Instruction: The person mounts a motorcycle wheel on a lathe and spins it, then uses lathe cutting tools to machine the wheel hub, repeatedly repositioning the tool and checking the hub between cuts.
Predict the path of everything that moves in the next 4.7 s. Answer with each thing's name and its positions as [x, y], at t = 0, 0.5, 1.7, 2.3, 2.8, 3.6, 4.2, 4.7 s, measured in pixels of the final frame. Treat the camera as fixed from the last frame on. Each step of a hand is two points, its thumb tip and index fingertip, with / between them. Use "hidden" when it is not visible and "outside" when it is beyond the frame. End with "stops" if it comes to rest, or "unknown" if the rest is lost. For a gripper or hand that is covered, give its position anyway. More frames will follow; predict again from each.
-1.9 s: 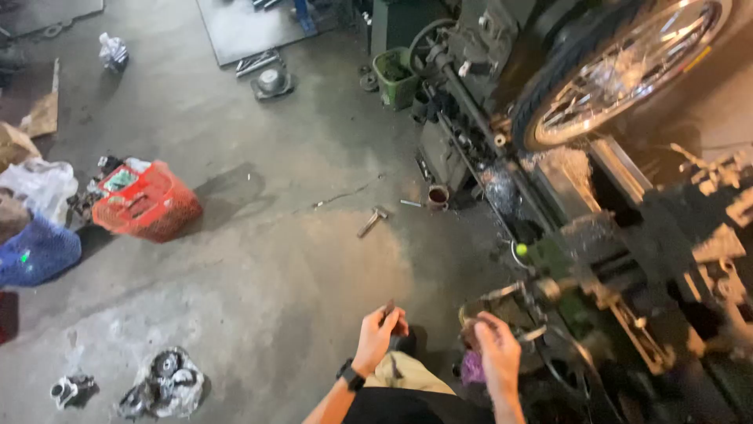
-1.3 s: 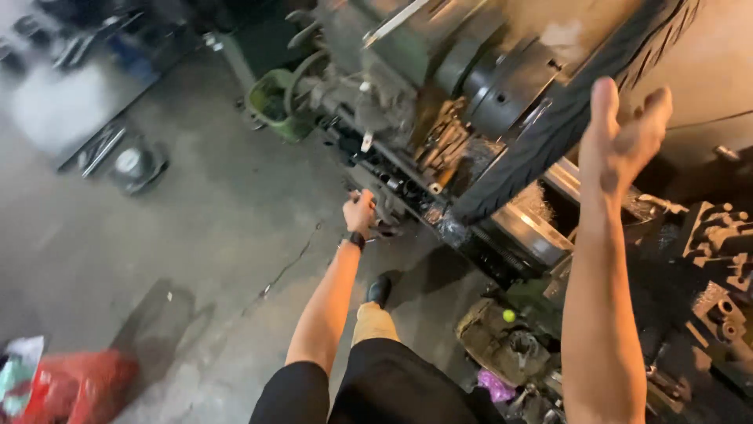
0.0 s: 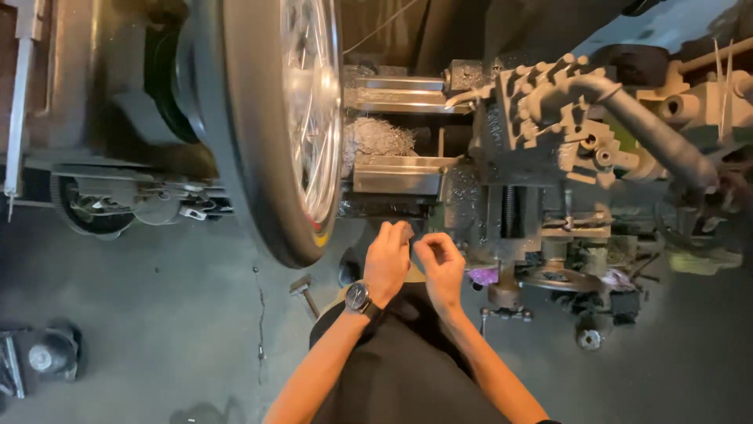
sandpaper strip: [414, 241] [413, 195] [338, 106] [337, 106] [338, 108] [337, 107] [339, 104] [392, 179]
left hand: [405, 240]/[407, 227] [410, 211]/[405, 209] [378, 160]/[382, 155] [371, 162]/[378, 157] [370, 164]/[377, 163] [372, 161]/[377, 156] [371, 163]/[378, 160] [400, 215]/[402, 209]
right hand: [419, 246]/[421, 244] [420, 196]/[414, 193] [346, 108]/[343, 96] [348, 108]/[342, 97] [348, 109]/[343, 97] [347, 107]/[342, 97] [344, 106]/[340, 97] [394, 161]/[394, 153]

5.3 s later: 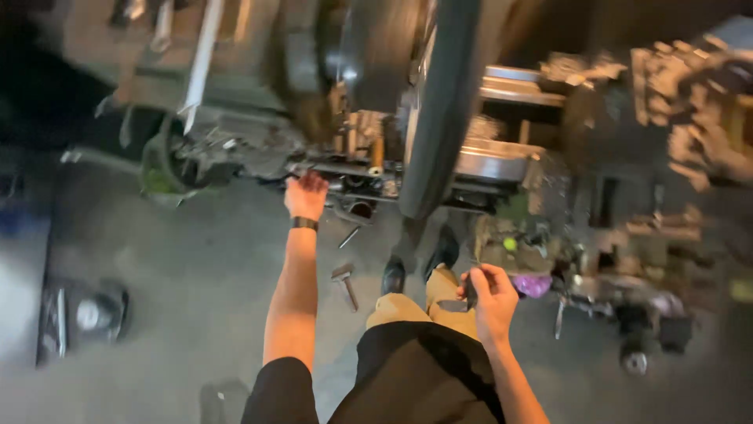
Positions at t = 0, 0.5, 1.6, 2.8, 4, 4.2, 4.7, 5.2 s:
sandpaper strip: [464, 297] [509, 341] outside hidden hidden hidden hidden hidden
left hand: [288, 173]/[305, 173] [458, 297]/[461, 304] outside outside outside outside [557, 380]/[551, 367] [513, 228]/[515, 217]
right hand: [479, 271]/[479, 267] [560, 342]/[553, 333] outside outside outside outside [681, 150]/[698, 128] [546, 289]/[541, 280]

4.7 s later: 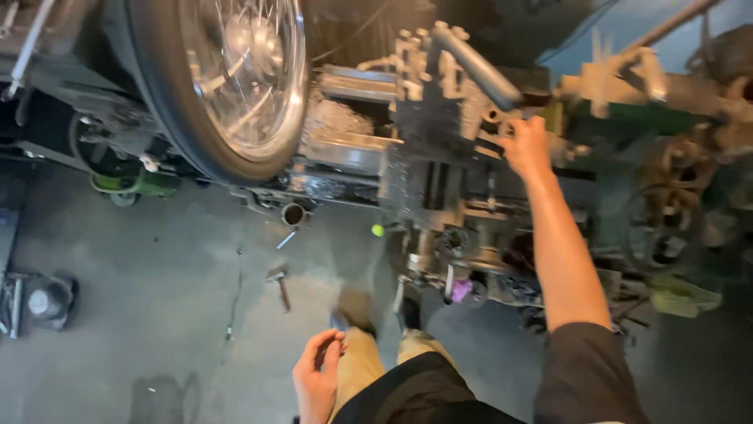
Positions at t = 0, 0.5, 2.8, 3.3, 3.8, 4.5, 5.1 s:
spoked motorcycle wheel: [229, 53] [229, 53] [229, 53] [230, 26] outside outside [248, 2]
small metal bushing: hidden hidden [298, 32] [288, 18] [287, 19] [291, 37] [286, 34]
left hand: [334, 345]/[335, 334] [253, 186]/[254, 176] unknown
right hand: [499, 143]/[511, 122] [357, 265]/[358, 257] [299, 69]/[303, 51] [286, 55]/[291, 35] [287, 55]/[292, 35] [294, 67]/[298, 47] [506, 123]/[516, 120]

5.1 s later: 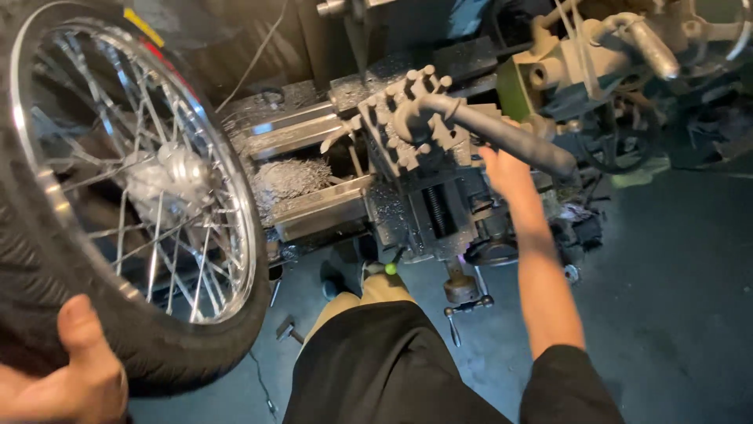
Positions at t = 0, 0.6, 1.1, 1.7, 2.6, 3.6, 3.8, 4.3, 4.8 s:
spoked motorcycle wheel: [135, 188] [109, 204] [109, 199] [104, 194] [106, 193] stops
cylindrical brass block: hidden [277, 185] [229, 160] [226, 163] [267, 161] [269, 163] [243, 176] [232, 165] [221, 167]
left hand: [88, 298]/[2, 302] [79, 299]/outside [87, 299]/outside [88, 294]/outside [89, 299]/outside [86, 302]/outside [92, 304]/outside [88, 300]/outside [90, 300]/outside
right hand: [487, 144]/[494, 135] [277, 190]/[277, 168] [223, 169]/[226, 147] [227, 162]/[230, 143] [247, 170]/[250, 152] [261, 168]/[260, 152] [245, 177]/[242, 163] [237, 154]/[233, 147] [232, 158]/[232, 147]

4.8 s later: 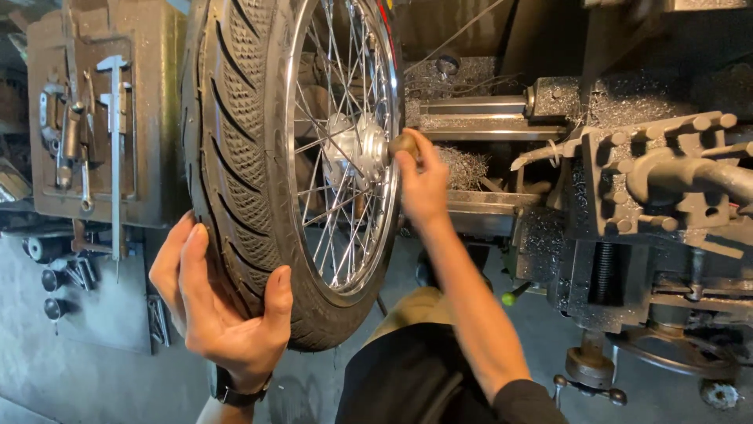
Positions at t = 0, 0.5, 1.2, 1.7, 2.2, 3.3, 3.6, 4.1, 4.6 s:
spoked motorcycle wheel: [312, 144] [315, 147] [328, 151] [334, 150] stops
cylindrical brass block: [404, 147] [403, 158] [433, 244] [506, 310] [733, 202] [743, 203] stops
lathe carriage handwheel: [675, 353] [675, 353] [675, 353] hidden hidden [664, 339] [657, 334] [683, 355] [683, 355]
left hand: [285, 263]/[194, 229] [286, 262]/[196, 228] [336, 319]/[266, 287] [412, 329]/[405, 303] [497, 385]/[498, 356] [640, 415]/[638, 382] [628, 410]/[620, 377] [500, 392]/[496, 372] [404, 221]/[404, 225]
right hand: [418, 141]/[422, 131] [423, 159]/[434, 138] [432, 247]/[437, 228] [511, 307]/[512, 292] [713, 219]/[722, 214] [702, 377]/[702, 378] [606, 335]/[603, 346] [677, 388]/[669, 367] [443, 399]/[444, 384]

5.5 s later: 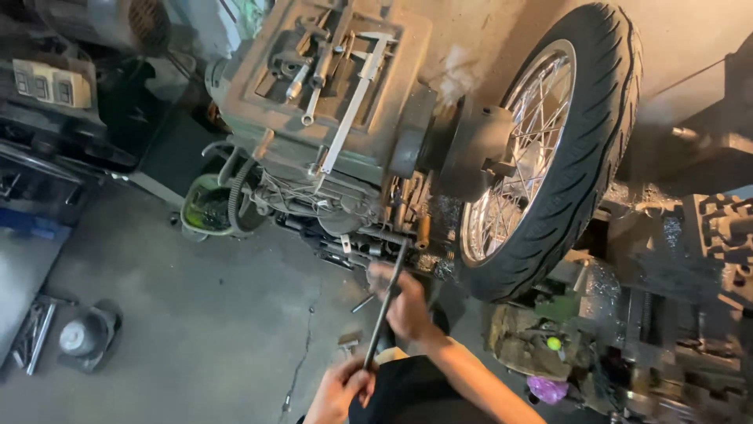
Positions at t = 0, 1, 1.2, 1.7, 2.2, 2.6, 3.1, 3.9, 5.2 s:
spoked motorcycle wheel: [544, 155] [544, 155] [544, 155] [544, 155] [544, 155] [544, 155] [544, 155] [581, 135] [487, 167]
long steel rod: [386, 304] [378, 343] [481, 375] [588, 264] [580, 216] [583, 211] [577, 189] [569, 194] [567, 193]
left hand: [364, 375]/[373, 371] [374, 361]/[379, 352] [464, 381]/[472, 375] [586, 252]/[583, 252] [577, 209]/[578, 208] [578, 201]/[579, 202] [560, 181]/[559, 176] [635, 203]/[579, 155] [556, 183]/[562, 192]
right hand: [375, 288]/[371, 272] [334, 176]/[328, 157] [631, 335]/[631, 320] [633, 337]/[624, 331] [644, 288]/[636, 281] [647, 246]/[637, 242] [597, 149]/[594, 148] [579, 161]/[575, 162] [590, 165]/[583, 170]

